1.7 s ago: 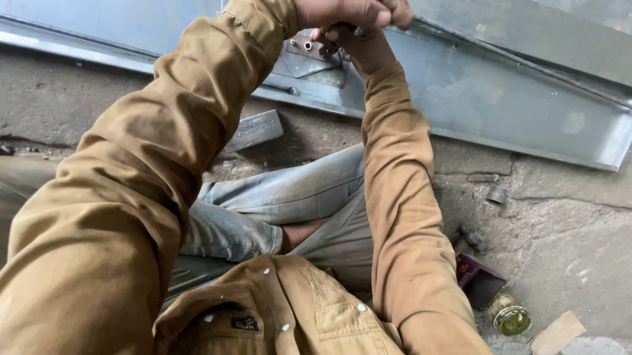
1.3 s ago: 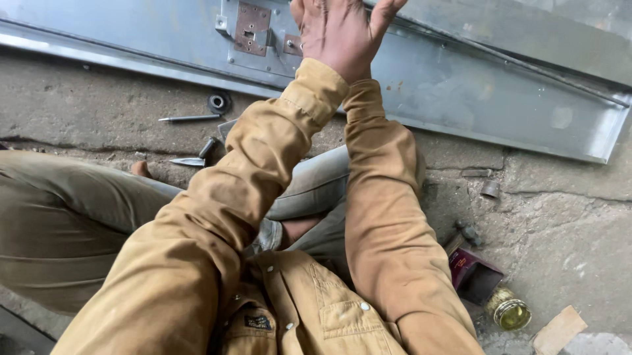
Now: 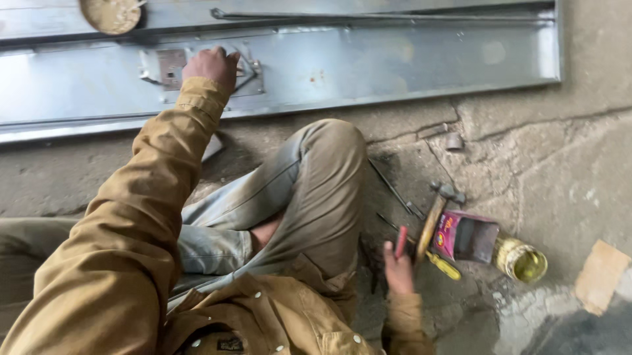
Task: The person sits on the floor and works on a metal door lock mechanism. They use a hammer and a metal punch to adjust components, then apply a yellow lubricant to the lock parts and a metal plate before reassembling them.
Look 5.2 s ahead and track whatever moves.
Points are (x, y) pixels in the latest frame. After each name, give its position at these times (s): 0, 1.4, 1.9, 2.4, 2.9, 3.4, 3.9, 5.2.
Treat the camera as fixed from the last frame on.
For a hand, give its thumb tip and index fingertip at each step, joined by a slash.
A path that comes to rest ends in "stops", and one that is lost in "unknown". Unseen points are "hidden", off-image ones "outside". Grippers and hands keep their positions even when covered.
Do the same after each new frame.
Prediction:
red-handled pliers: (399, 245) hidden hidden hidden hidden hidden hidden (245, 27)
left hand: (233, 57)/(221, 67) (233, 79)/(231, 71) (230, 80)/(234, 75) (224, 78)/(231, 74) (223, 81)/(225, 66) (219, 74)/(218, 64) (230, 60)/(227, 65) (205, 37)/(198, 22)
right hand: (386, 244)/(390, 243) (363, 220)/(373, 201) (366, 221)/(376, 200) (380, 237)/(390, 231) (378, 240)/(388, 227) (387, 236)/(388, 232) (383, 237)/(385, 228) (241, 29)/(244, 21)

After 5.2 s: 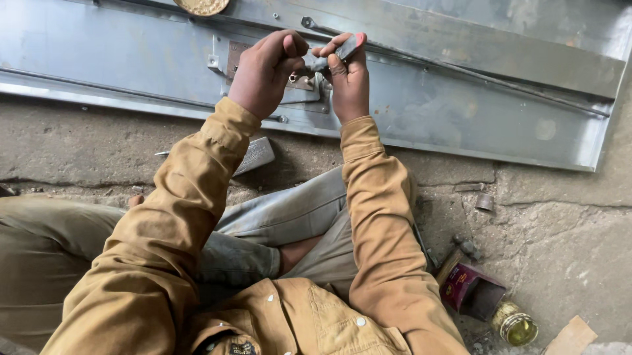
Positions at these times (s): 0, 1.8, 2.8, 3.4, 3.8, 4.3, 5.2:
red-handled pliers: (331, 52) hidden (358, 50) (442, 95) (447, 211) (396, 274) hidden
left hand: (299, 59)/(298, 44) (345, 34)/(339, 32) (298, 35)/(293, 38) (293, 83)/(288, 81) (301, 95)/(301, 88) (299, 106)/(299, 87) (293, 111)/(300, 93)
right hand: (328, 54)/(330, 46) (299, 82)/(317, 49) (330, 49)/(377, 30) (406, 95)/(470, 82) (422, 215)/(464, 200) (387, 282)/(410, 264) (399, 273)/(418, 250)

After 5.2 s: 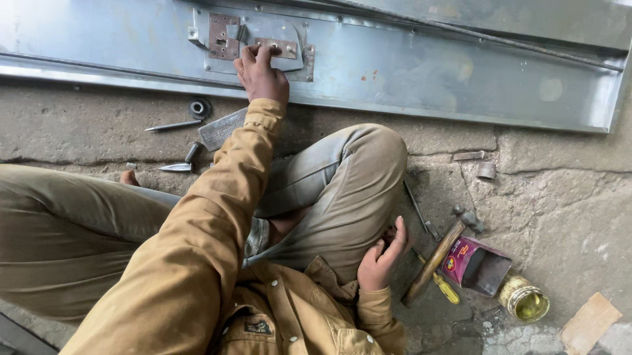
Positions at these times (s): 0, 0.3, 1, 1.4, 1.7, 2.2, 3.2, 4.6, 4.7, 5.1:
slotted steel lock plate with bent tab: (278, 44) (278, 44) (278, 44) (278, 44) (281, 47) outside (65, 119) (539, 276) (509, 255) (442, 172)
rectangular steel block: (222, 129) (222, 129) (222, 129) (222, 129) (222, 129) (222, 129) (222, 129) (204, 109) (202, 101) (232, 146)
left hand: (272, 74)/(279, 54) (273, 70)/(279, 57) (267, 26)/(262, 23) outside (242, 27)/(238, 32) outside (81, 134)/(72, 132) (225, 119)/(216, 120) (224, 120)/(216, 123) (260, 139)/(249, 140)
right hand: (381, 243)/(400, 218) (383, 242)/(400, 216) (384, 240)/(400, 212) (387, 241)/(402, 209) (385, 242)/(401, 211) (393, 190)/(402, 162) (290, 62)/(284, 42) (527, 315)/(519, 300) (498, 292)/(492, 276) (439, 207)/(423, 200)

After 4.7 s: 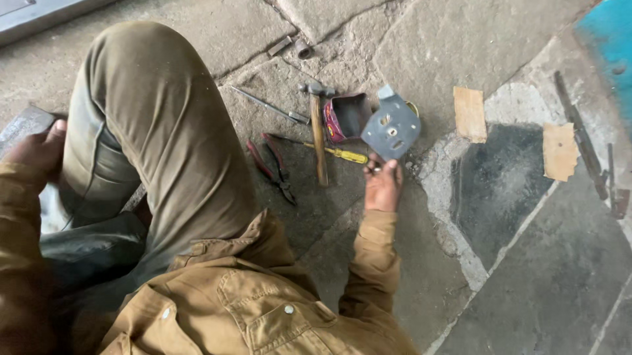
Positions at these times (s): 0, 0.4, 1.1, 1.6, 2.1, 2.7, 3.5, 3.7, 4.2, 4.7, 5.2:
slotted steel lock plate with bent tab: (391, 128) (259, 72) outside outside outside outside (109, 32) (112, 46) (101, 50) (97, 39) (76, 32)
long steel punch: hidden hidden hidden hidden hidden (80, 244) hidden hidden hidden (10, 59) (17, 60)
short steel tube socket: (303, 49) (303, 49) (222, 27) (175, 15) (112, 79) stops
rectangular steel block: (25, 128) (51, 146) (51, 146) (51, 146) (74, 164) (115, 164) (158, 164) stops
left hand: (78, 141)/(77, 150) (109, 136)/(108, 146) outside outside outside outside outside outside outside outside outside
right hand: (395, 162)/(388, 153) (293, 110)/(279, 112) (341, 56)/(359, 42) (177, 39)/(169, 10) (143, 142)/(106, 114) (109, 54)/(98, 60) (174, 37)/(170, 36) (163, 52)/(160, 54) (156, 55)/(152, 58) (154, 46)/(151, 48) (141, 42)/(139, 44)

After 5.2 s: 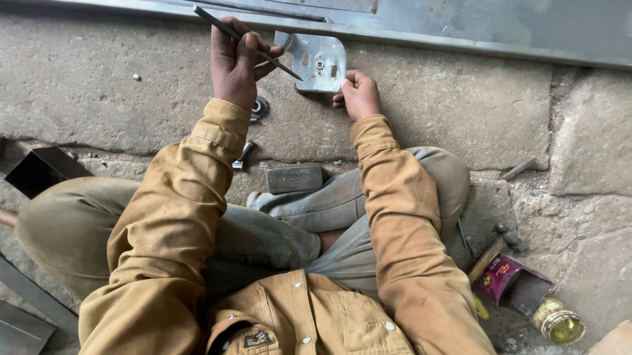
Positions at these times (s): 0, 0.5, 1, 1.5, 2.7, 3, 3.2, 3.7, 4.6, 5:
slotted steel lock plate with bent tab: (319, 64) (316, 62) (317, 80) (317, 80) (317, 80) (317, 80) (317, 80) (309, 79) (330, 81) (309, 80)
ball-peen hammer with dark wooden handle: (487, 258) (487, 258) (488, 260) (489, 262) (520, 54) (344, 99) (357, 91) (267, 218) stops
long steel punch: (247, 43) (249, 43) (307, 37) (329, 36) (337, 52) (335, 54) (340, 50) (321, 30) (238, 1) (253, 46)
left hand: (250, 35)/(245, 25) (254, 34)/(248, 26) (314, 56)/(297, 50) (320, 61)/(305, 52) (320, 77)/(309, 67) (319, 75)/(311, 63) (321, 73)/(308, 64) (299, 59)/(296, 51) (210, 6)/outside (230, 34)/(225, 29)
right hand: (343, 79)/(339, 77) (342, 77)/(337, 76) (482, 183)/(502, 168) (474, 269)/(505, 259) (412, 159)/(475, 84) (373, 163)/(393, 89) (368, 159)/(400, 98) (346, 177)/(346, 173) (343, 98)/(342, 95) (327, 97)/(325, 97)

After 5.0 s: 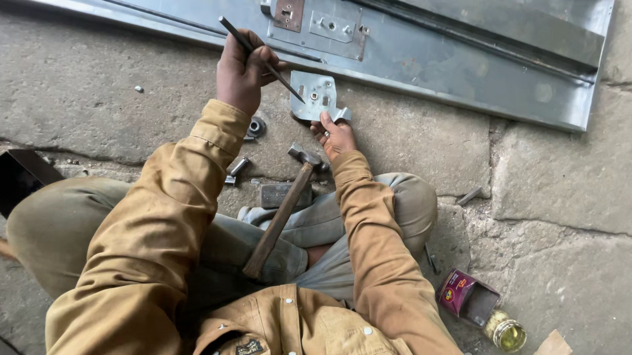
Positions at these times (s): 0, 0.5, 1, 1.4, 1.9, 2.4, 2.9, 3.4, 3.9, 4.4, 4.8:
slotted steel lock plate with bent tab: (314, 97) (315, 90) (316, 90) (326, 108) (326, 108) (326, 108) (326, 108) (343, 95) (338, 130) (300, 138) (229, 57)
ball-peen hammer with dark wooden handle: (281, 212) (281, 212) (281, 212) (279, 208) (338, 219) outside (586, 190) (320, 222) stops
long steel punch: (263, 60) (266, 69) (272, 69) (346, 69) (340, 74) (341, 73) (339, 73) (332, 52) (315, 165) (273, 144) (246, 130)
short steel tube socket: (300, 119) (300, 119) (300, 119) (300, 119) (300, 119) (300, 119) (300, 119) (300, 119) (300, 119) (300, 119) (306, 106)
left hand: (264, 48)/(259, 43) (272, 60)/(268, 55) (284, 61)/(277, 58) (340, 79)/(337, 78) (333, 85)/(332, 81) (335, 88)/(331, 81) (334, 88)/(332, 82) (334, 84)/(325, 75) (317, 159)/(316, 156) (259, 130)/(252, 144) (221, 49)/(215, 45)
right hand: (326, 113)/(323, 114) (325, 108)/(322, 108) (325, 109)/(322, 109) (310, 176)/(311, 169) (332, 217)/(359, 180) (410, 173)/(466, 112) (404, 166)/(445, 116) (337, 175)/(337, 153) (340, 138)/(340, 124) (309, 158)/(294, 133) (308, 122)/(304, 106)

